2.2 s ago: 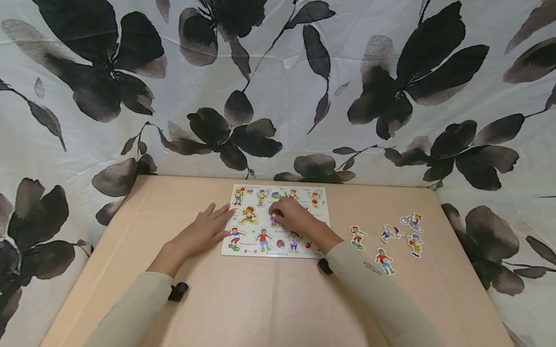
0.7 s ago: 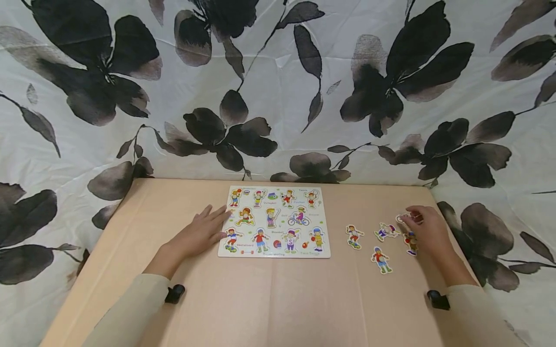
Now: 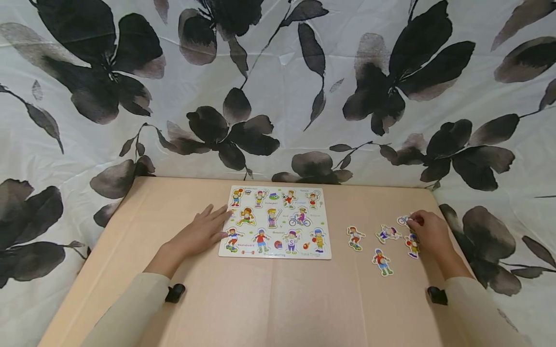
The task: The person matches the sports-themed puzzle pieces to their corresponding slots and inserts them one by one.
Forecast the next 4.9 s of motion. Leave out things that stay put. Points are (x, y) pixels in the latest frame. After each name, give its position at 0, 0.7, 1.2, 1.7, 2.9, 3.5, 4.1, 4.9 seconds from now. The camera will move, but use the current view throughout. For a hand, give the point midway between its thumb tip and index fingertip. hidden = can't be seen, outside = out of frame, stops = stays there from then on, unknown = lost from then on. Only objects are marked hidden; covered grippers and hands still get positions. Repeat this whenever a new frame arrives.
cyclist puzzle piece: (408, 222) (361, 212) (319, 211) (300, 217) (298, 223) stops
skateboarder puzzle piece: (355, 238) (355, 238) (355, 238) (355, 238) (355, 238) (355, 238) (351, 245) (298, 237)
right hand: (411, 221) (362, 212) (318, 212) (300, 217) (296, 223) (338, 231) (352, 245) (296, 233)

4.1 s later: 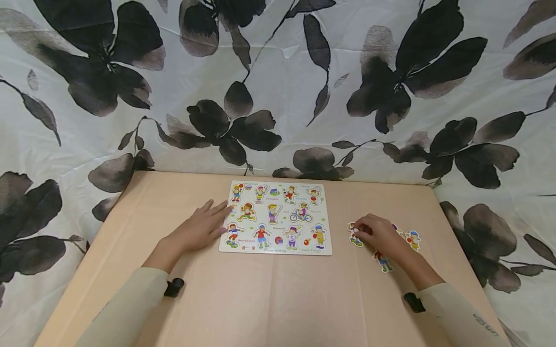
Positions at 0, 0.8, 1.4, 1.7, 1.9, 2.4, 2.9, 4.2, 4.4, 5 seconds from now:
skateboarder puzzle piece: (355, 234) (304, 228) (256, 228) (240, 231) (236, 234) stops
right hand: (354, 233) (299, 224) (252, 224) (237, 229) (233, 233) (229, 234) (230, 234) (360, 246) (372, 257) (379, 260)

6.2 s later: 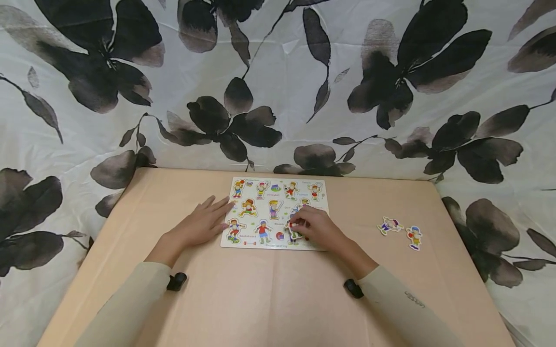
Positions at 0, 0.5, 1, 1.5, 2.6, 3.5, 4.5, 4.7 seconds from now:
skater puzzle piece with red shirt and blue trousers: (294, 230) (264, 232) stops
puzzle piece of child in white and purple: (390, 226) (390, 226) (390, 226) (390, 226) (389, 229) (375, 223) (304, 231) (297, 234)
right hand: (290, 228) (261, 230) (256, 234) (266, 230) (388, 224) (375, 223) (300, 231) (294, 234)

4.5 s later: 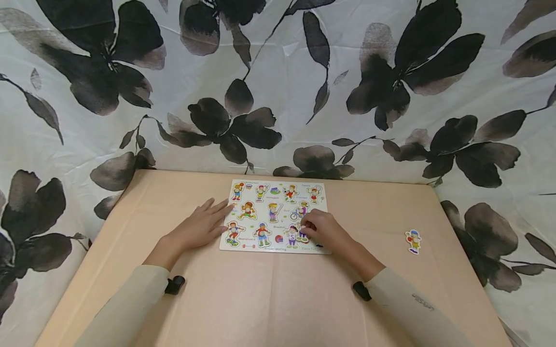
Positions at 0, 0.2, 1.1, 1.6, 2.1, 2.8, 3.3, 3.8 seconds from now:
puzzle piece of child in white and purple: (304, 231) (297, 235) stops
puzzle piece of child in yellow with red ball: (413, 242) (413, 242) (413, 242) (413, 242) (413, 242) (414, 239) (383, 231) hidden
right hand: (300, 231) (294, 234) (307, 230) (358, 227) (406, 236) (414, 241) (385, 233) unknown

